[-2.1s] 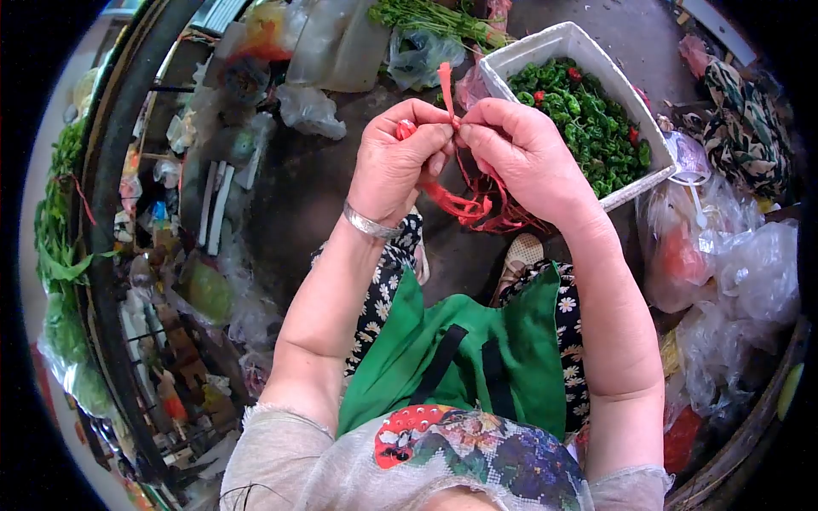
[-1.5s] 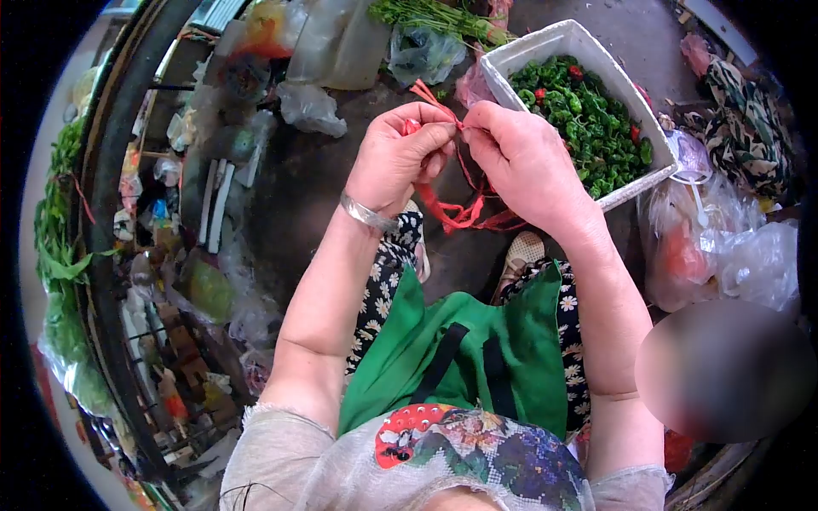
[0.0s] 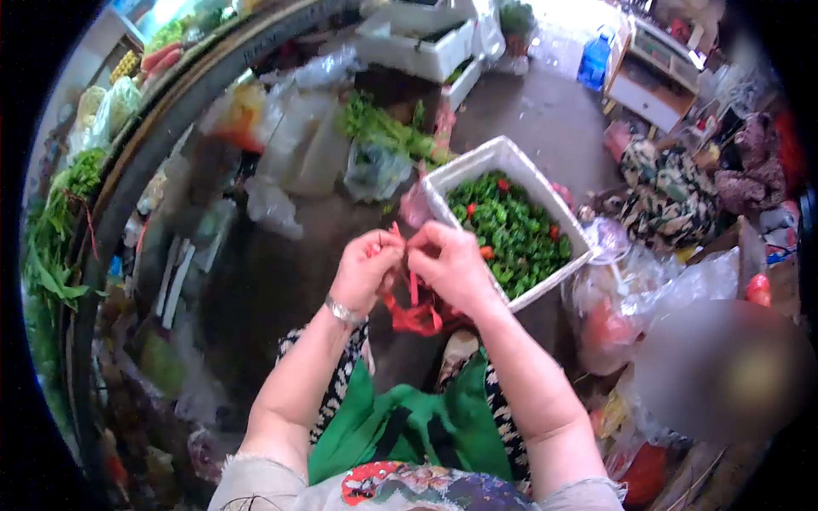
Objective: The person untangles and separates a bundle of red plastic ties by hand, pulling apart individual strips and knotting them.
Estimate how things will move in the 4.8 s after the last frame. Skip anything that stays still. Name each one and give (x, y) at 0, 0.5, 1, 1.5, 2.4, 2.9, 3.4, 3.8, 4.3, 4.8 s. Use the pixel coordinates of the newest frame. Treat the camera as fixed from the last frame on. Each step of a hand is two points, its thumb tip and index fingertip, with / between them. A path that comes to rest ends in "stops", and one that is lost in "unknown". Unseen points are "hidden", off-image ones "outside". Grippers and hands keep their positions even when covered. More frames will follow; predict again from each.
bundle of red plastic ties: (415, 301) (411, 301) (402, 305) (393, 300) (398, 302) stops
left hand: (400, 249)/(400, 249) (397, 249)/(400, 248) (391, 264)/(395, 264) (387, 265)/(392, 265) (389, 266)/(392, 270) (394, 265)/(397, 261) (395, 261)/(400, 257) stops
right hand: (413, 253)/(418, 247) (411, 248)/(413, 242) (405, 268)/(408, 259) (399, 270)/(405, 261) (400, 272)/(408, 267) (406, 266)/(412, 258) (412, 262)/(418, 255) stops

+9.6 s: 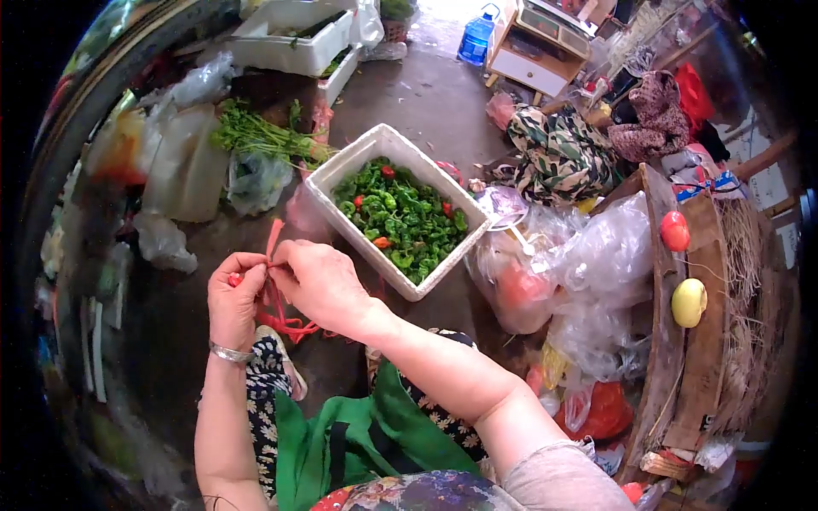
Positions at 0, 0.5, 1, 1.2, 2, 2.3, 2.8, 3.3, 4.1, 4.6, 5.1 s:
bundle of red plastic ties: (281, 310) (293, 312) (286, 322) (286, 325) (289, 332) (296, 327) (306, 332) (302, 316) (299, 319) (297, 321) (293, 331)
left hand: (262, 263)/(264, 260) (268, 265)/(270, 263) (268, 275)/(270, 278) (267, 279)/(269, 282) (267, 280)/(268, 284) (269, 285)/(269, 280) (285, 295)/(279, 285) (281, 290)/(279, 287) (274, 284)/(274, 278) (271, 288)/(271, 281) (262, 283)/(267, 278)
right hand: (279, 270)/(287, 263) (287, 267)/(287, 261) (282, 282)/(287, 274) (282, 289)/(288, 281) (281, 289)/(287, 282) (279, 288)/(291, 281) (286, 291)/(293, 289) (293, 283)/(300, 286) (290, 275)/(292, 276) (284, 288)/(286, 288) (276, 277)/(280, 284)

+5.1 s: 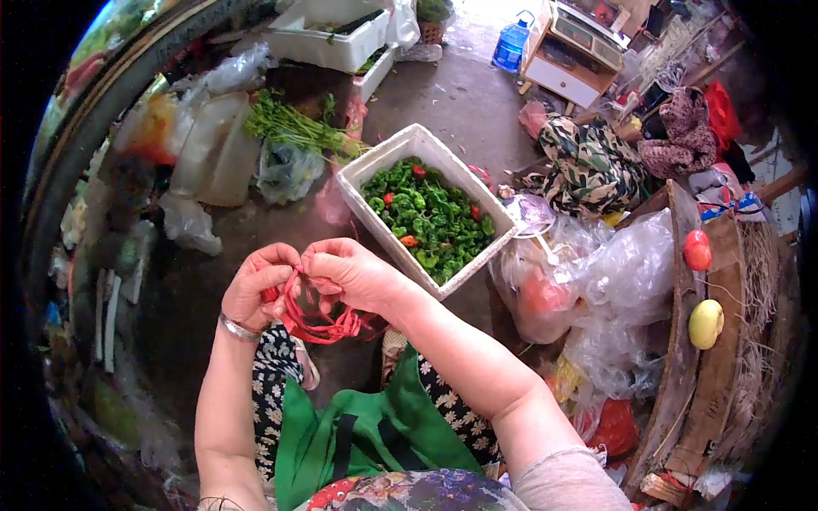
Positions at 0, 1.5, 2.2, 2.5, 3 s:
bundle of red plastic ties: (314, 317) (320, 301) (323, 301) (322, 301) (318, 321)
left hand: (288, 267)/(294, 263) (307, 264)/(305, 258) (301, 272)/(302, 271) (302, 265)/(302, 267) (302, 258)/(304, 262)
right hand: (303, 262)/(306, 270) (317, 249)/(321, 256) (319, 271)/(320, 272) (317, 271)/(325, 264) (311, 274)/(317, 261)

